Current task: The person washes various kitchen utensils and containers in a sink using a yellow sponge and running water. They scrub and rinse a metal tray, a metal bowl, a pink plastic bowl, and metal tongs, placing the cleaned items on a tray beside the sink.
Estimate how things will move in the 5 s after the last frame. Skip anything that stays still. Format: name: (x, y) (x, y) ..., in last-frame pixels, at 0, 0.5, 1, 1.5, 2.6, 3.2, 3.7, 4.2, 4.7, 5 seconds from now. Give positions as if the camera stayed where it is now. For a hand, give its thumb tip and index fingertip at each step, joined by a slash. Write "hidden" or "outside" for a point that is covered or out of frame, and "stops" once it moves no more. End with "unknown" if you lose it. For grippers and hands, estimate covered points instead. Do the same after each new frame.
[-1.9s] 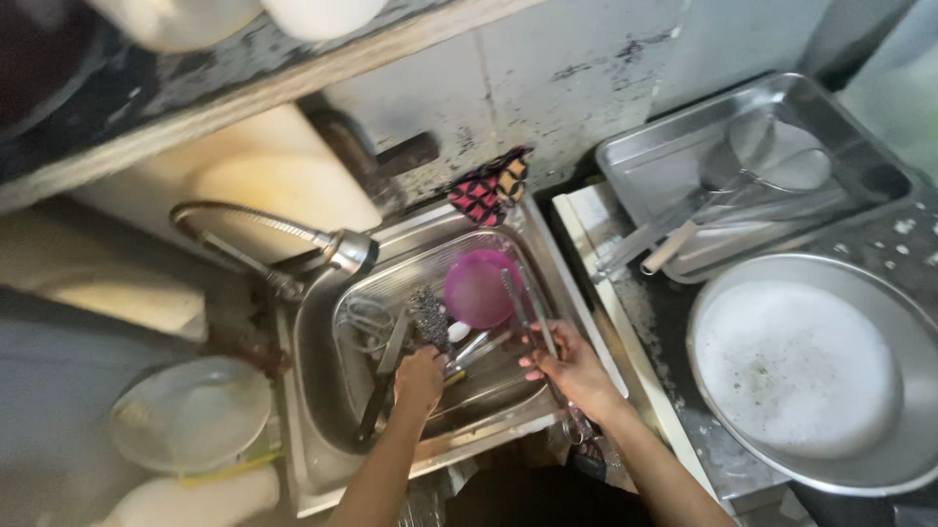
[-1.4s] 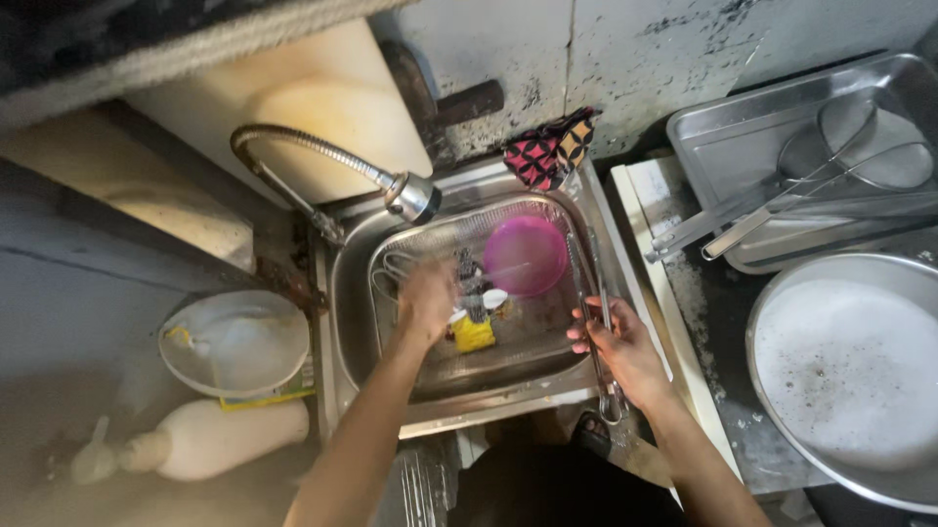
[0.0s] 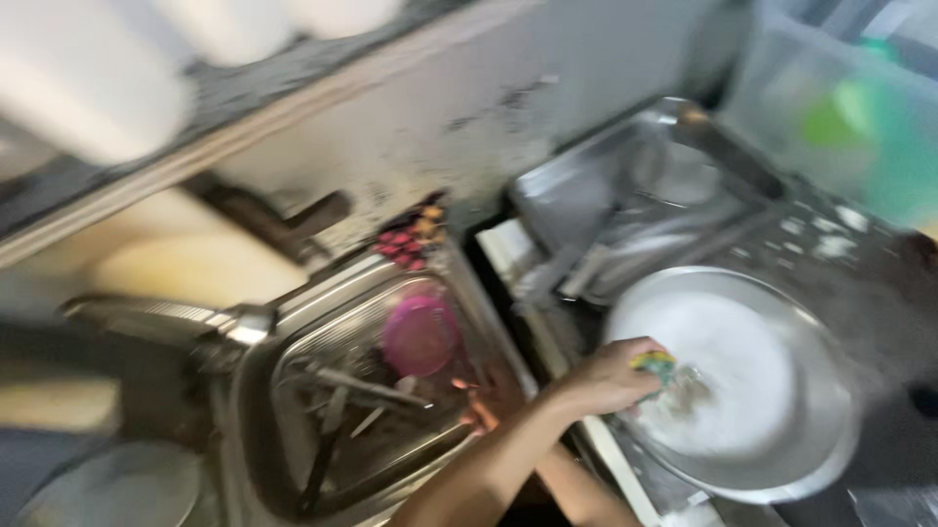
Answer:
short metal tongs: (481, 392) (379, 372) (350, 396) (367, 404) (359, 356) (397, 351) (399, 352) (376, 372) (351, 391) (378, 353)
yellow and green sponge: (654, 365) (375, 374) (333, 374) (328, 384) (411, 386) (370, 431) stops
metal faucet lever: (214, 359) (214, 359) (214, 359) (214, 359) (214, 359) (215, 365) (201, 379) stops
left hand: (657, 384)/(666, 366) (378, 385)/(355, 377) (320, 362)/(329, 354) (280, 383)/(305, 366) (410, 392)/(401, 368) (194, 374)/(201, 365) (234, 339)/(246, 338) (380, 309)/(384, 316) (359, 325)/(366, 322) (362, 317)/(367, 315)
right hand: (460, 389)/(455, 361) (399, 401)/(400, 384) (395, 417)/(393, 409) (395, 410)/(406, 427) (358, 340)/(357, 352) (404, 389)/(415, 383) (393, 380)/(401, 377) (376, 333)/(372, 306) (360, 320)/(357, 306) (380, 288)/(381, 280)

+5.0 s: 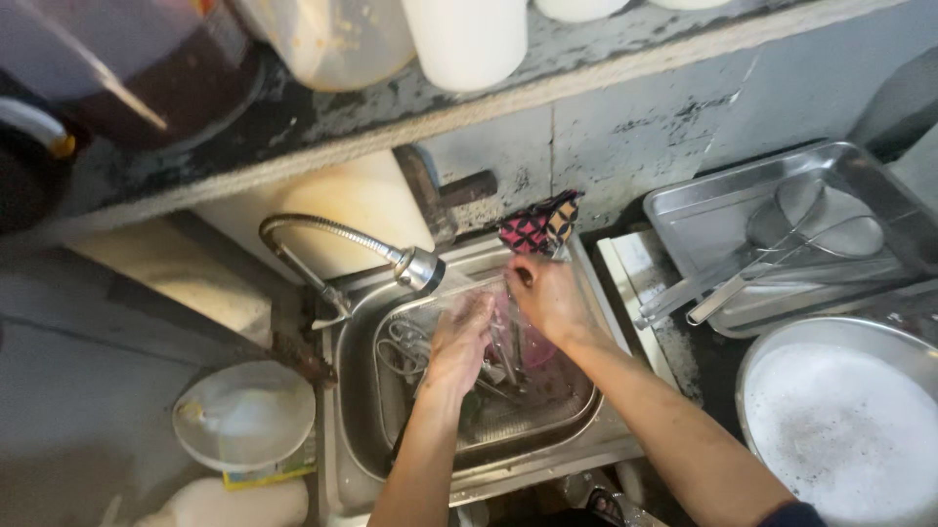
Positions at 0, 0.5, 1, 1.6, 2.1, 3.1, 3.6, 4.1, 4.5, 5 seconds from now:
short metal tongs: (510, 334) (539, 270) (492, 365) (773, 289) (830, 292) stops
long metal tongs: (442, 358) (442, 358) (442, 358) (442, 358) (442, 358) (526, 394) (532, 398) (527, 397) (507, 408) (521, 393)
pink plastic bowl: (528, 334) (528, 334) (528, 334) (525, 321) (522, 353) (540, 359) stops
left hand: (488, 297)/(490, 296) (516, 301)/(515, 285) (451, 352)/(449, 354) (547, 362)/(544, 344) (511, 328)/(512, 323) (514, 383)/(514, 383) (529, 306)/(539, 313) (532, 309)/(541, 317) (540, 329)/(544, 335) (531, 319)/(533, 328)
right hand: (509, 273)/(511, 266) (536, 297)/(513, 293) (500, 336)/(488, 341) (797, 244)/(777, 248) (547, 348)/(547, 305) (519, 355)/(504, 361) (529, 387)/(516, 371) (529, 381)/(512, 377) (509, 389)/(502, 386) (514, 379)/(501, 376)

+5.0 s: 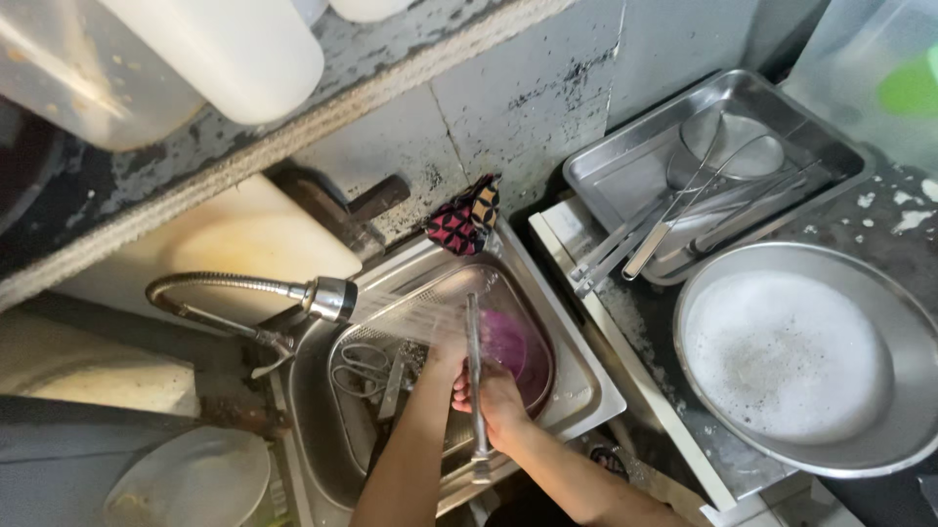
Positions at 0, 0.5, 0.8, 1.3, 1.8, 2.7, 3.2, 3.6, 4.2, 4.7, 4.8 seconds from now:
long metal tongs: (476, 386) (477, 390) (474, 387) (473, 383) (458, 350) (507, 380) (542, 358) (567, 366) (404, 380) (335, 412) (342, 398)
yellow and green sponge: hidden hidden hidden hidden hidden (406, 392) (759, 386) (745, 365) (417, 360) (419, 360) (403, 347)
left hand: (479, 308)/(484, 316) (469, 307)/(481, 320) (484, 313)/(489, 324) (487, 307)/(495, 309) (417, 332)/(414, 320) (412, 396)/(401, 385) (766, 387)/(752, 363) (757, 407)/(767, 374) (397, 341)/(406, 337) (378, 340)/(396, 330) (382, 332)/(393, 325)
right hand: (474, 372)/(460, 372) (478, 376)/(465, 373) (476, 381)/(461, 384) (478, 380)/(463, 381) (465, 351)/(461, 358) (488, 367)/(484, 349) (495, 392)/(485, 355) (509, 390)/(501, 358) (461, 388)/(458, 384) (430, 401)/(419, 384) (433, 399)/(433, 391)

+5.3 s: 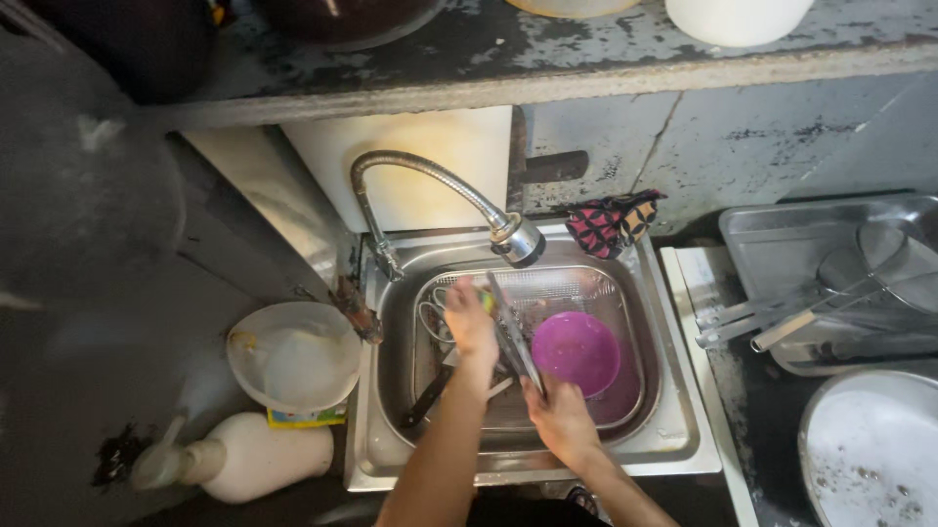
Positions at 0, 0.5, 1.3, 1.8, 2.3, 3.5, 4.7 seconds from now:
long metal tongs: (519, 346) (527, 370) (525, 326) (543, 328) (513, 349) (562, 345) (548, 328)
yellow and green sponge: (482, 300) (498, 305) (524, 339) (522, 346) (490, 295) hidden (516, 384)
left hand: (466, 282)/(479, 284) (496, 283)/(512, 289) (528, 320)/(538, 324) (535, 346)/(538, 342) (490, 277)/(501, 284) (543, 295)/(546, 299) (563, 277)/(578, 272)
right hand: (526, 377)/(534, 394) (548, 384)/(544, 427) (552, 363)/(536, 389) (551, 337)/(534, 352) (503, 382)/(508, 407) (566, 385)/(548, 396) (531, 373)/(532, 360)

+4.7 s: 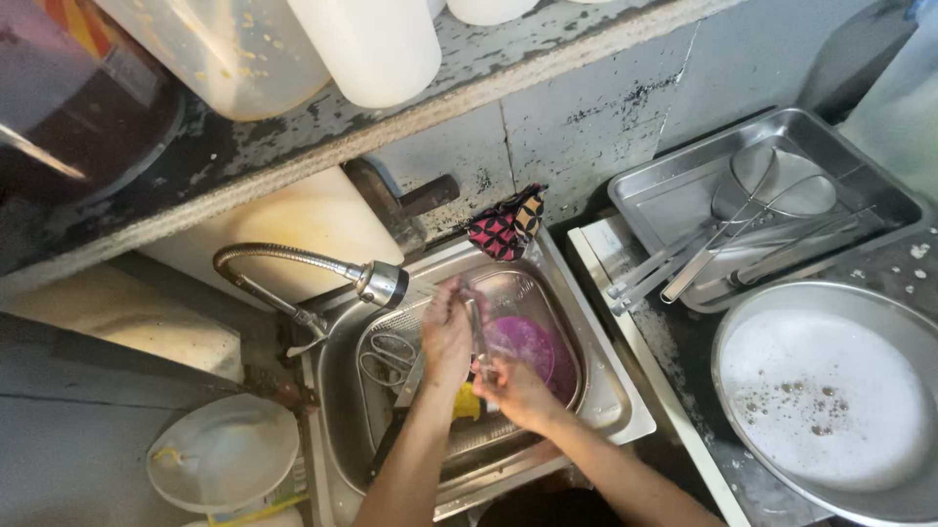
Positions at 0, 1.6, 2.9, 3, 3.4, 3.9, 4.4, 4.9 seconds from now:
long metal tongs: (478, 340) (771, 248) stops
yellow and green sponge: (465, 403) (485, 296) (452, 367) (541, 385) (756, 453) (780, 406) (769, 429) (601, 418)
pink plastic bowl: (516, 353) (518, 363) (509, 362) (510, 358) (526, 371) (534, 362) (535, 371) (523, 366)
left hand: (466, 292)/(476, 283) (494, 279)/(500, 274) (462, 367)/(458, 343) (535, 388)/(539, 364) (767, 440)/(757, 434) (761, 429)/(761, 405) (767, 498)/(779, 454) (615, 400)/(635, 399)
right hand: (473, 388)/(475, 374) (537, 336)/(524, 302) (502, 402)/(494, 383) (495, 405)/(489, 396) (514, 412)/(511, 397) (537, 404)/(534, 381) (551, 416)/(549, 386) (530, 393)/(531, 361)

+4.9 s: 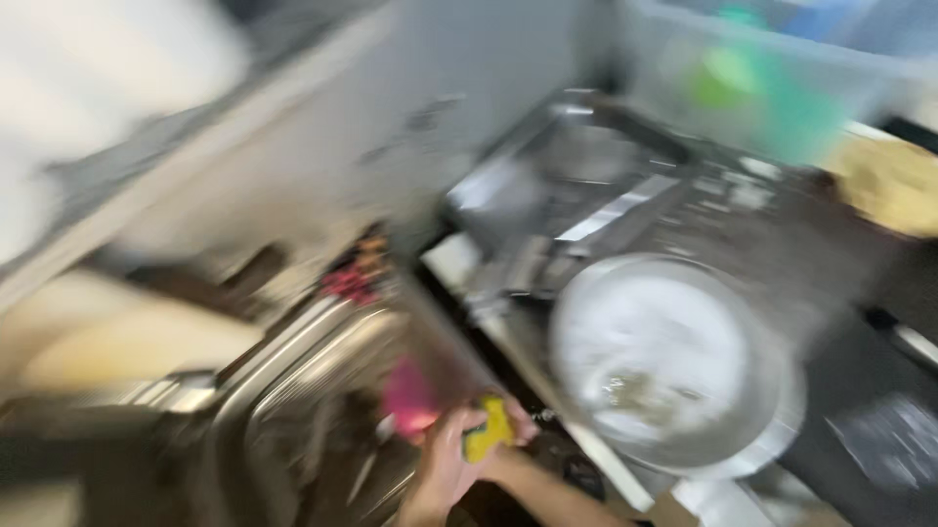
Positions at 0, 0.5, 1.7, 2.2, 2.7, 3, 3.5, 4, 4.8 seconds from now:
yellow and green sponge: (487, 427) (350, 401) (350, 401) (386, 401) (386, 404) (399, 405) (393, 399) (403, 405) (421, 414)
pink plastic bowl: (412, 398) (349, 442) (322, 403) (376, 395) (373, 416) (381, 413) (379, 411) (381, 413) (407, 390)
left hand: (490, 408)/(512, 398) (306, 398)/(310, 379) (293, 400)/(304, 385) (388, 410)/(388, 407) (398, 398)/(402, 393) (401, 398)/(396, 379) (391, 392)/(389, 382) (386, 396)/(378, 389) (423, 419)/(421, 399)
right hand: (416, 426)/(414, 393) (332, 439)/(334, 418) (366, 382)/(361, 392) (382, 368)/(387, 369) (380, 378)/(400, 376) (382, 375)/(407, 389) (385, 373)/(410, 388) (388, 370)/(399, 370) (410, 363)/(421, 363)

